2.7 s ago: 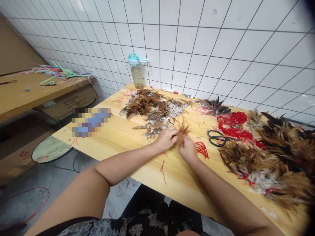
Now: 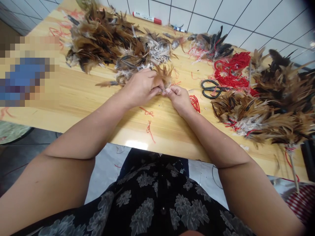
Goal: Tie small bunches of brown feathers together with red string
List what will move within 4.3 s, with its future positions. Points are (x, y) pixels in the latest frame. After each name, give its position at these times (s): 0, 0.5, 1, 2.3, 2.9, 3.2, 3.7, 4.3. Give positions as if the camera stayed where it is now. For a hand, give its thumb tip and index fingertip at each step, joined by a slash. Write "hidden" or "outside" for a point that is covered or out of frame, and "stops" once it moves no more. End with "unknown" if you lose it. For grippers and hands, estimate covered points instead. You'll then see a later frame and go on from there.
small bunch of brown feathers: (165, 78) (168, 75) (175, 71) (170, 75) (166, 78) (174, 72) (176, 72) (168, 77)
left hand: (162, 91)/(160, 90) (150, 74)/(154, 71) (141, 85)/(142, 83) (159, 85)/(160, 88) (162, 87)/(163, 88) (157, 78)/(155, 80) (160, 97)/(157, 100) (160, 88)/(160, 91)
right hand: (160, 87)/(162, 95) (162, 87)/(165, 94) (166, 78)/(170, 89) (161, 84)/(163, 92) (156, 90)/(163, 96) (164, 79)/(167, 90) (166, 77)/(167, 89) (157, 86)/(165, 95)

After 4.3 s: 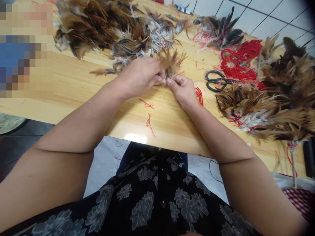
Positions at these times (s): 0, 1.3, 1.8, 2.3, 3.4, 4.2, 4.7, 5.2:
small bunch of brown feathers: (170, 66) (177, 62) (176, 63) (176, 63) (176, 63) (173, 63) stops
left hand: (161, 78)/(161, 82) (149, 55)/(144, 54) (141, 63)/(145, 54) (142, 77)/(148, 81) (157, 64)/(148, 62) (159, 75)/(160, 63) (161, 74)/(159, 63) (164, 76)/(160, 63)
right hand: (158, 76)/(167, 87) (164, 72)/(167, 83) (164, 72)/(167, 83) (165, 72)/(167, 82) (163, 71)/(169, 84) (161, 76)/(167, 86) stops

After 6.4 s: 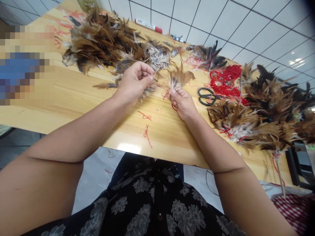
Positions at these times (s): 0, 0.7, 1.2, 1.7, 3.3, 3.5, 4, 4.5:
small bunch of brown feathers: (178, 79) (176, 79) (173, 80) (170, 82) (163, 88) (152, 80) (159, 84) (165, 81)
left hand: (155, 79)/(151, 75) (167, 88)/(159, 84) (167, 93)/(162, 90) (166, 94)/(161, 89) unknown
right hand: (164, 85)/(169, 95) (161, 83)/(167, 95) (157, 86)/(165, 96) (153, 89)/(165, 99) (164, 101)/(159, 104) (159, 94)/(158, 96) (154, 98)/(156, 103) (162, 89)/(164, 100)

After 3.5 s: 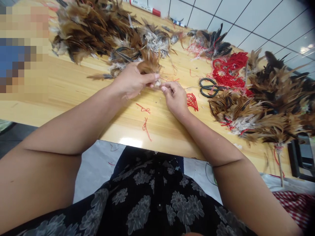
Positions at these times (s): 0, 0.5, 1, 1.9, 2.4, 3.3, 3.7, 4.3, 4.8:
small bunch of brown feathers: (150, 70) (157, 74) (164, 70) (154, 73) (152, 71) (153, 69) (150, 66) (154, 68) (153, 69)
left hand: (166, 77)/(156, 76) (169, 90)/(162, 84) (172, 87)/(162, 83) (174, 82)/(162, 80) (167, 76)/(156, 79) (171, 73)/(160, 80) (169, 71)/(157, 79) (171, 75)/(160, 82) (167, 77)/(158, 80)
right hand: (158, 86)/(158, 87) (153, 90)/(155, 96) (161, 80)/(164, 92) (157, 80)/(162, 94) (156, 81)/(161, 88) (156, 80)/(162, 89) (160, 80)/(161, 83) (153, 84)/(163, 91) (160, 82)/(159, 86)

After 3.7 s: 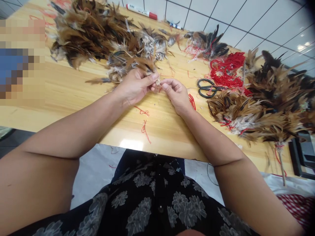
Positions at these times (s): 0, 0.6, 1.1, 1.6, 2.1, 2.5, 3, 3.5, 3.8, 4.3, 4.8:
small bunch of brown feathers: (147, 69) (151, 71) (150, 71) (155, 76) (152, 74) (157, 74) (163, 79) (171, 66) (167, 66) (163, 66) (160, 66)
long narrow brown feather: (98, 81) (98, 81) (98, 81) (98, 81) (98, 81) (98, 81) (98, 81) (101, 75) (111, 72) (131, 66) (155, 59)
left hand: (167, 73)/(155, 81) (169, 77)/(158, 84) (165, 79)/(156, 82) (168, 88)/(154, 81) unknown
right hand: (158, 82)/(159, 85) (151, 86)/(161, 92) (158, 84)/(158, 88) (150, 93)/(158, 94) (152, 89)/(154, 95) (154, 92)/(159, 97) (153, 93)/(165, 96) (163, 88)/(170, 86) (162, 89)/(166, 90) unknown

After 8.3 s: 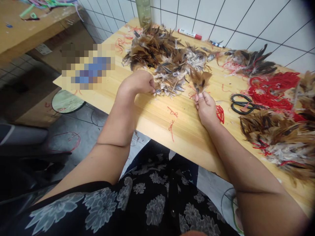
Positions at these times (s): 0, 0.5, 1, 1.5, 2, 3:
small bunch of brown feathers: (199, 81) (201, 80) (194, 82) (192, 83) (195, 83) (189, 86)
left hand: (149, 92)/(150, 91) (175, 71)/(163, 72) (200, 92)/(185, 90) (197, 92)/(184, 88) (195, 92)/(184, 89) (202, 99)/(188, 98)
right hand: (198, 90)/(196, 102) (196, 89)/(196, 101) (189, 91)/(187, 101) (185, 89)/(183, 98) (183, 93)/(184, 100) (184, 98)/(182, 100)

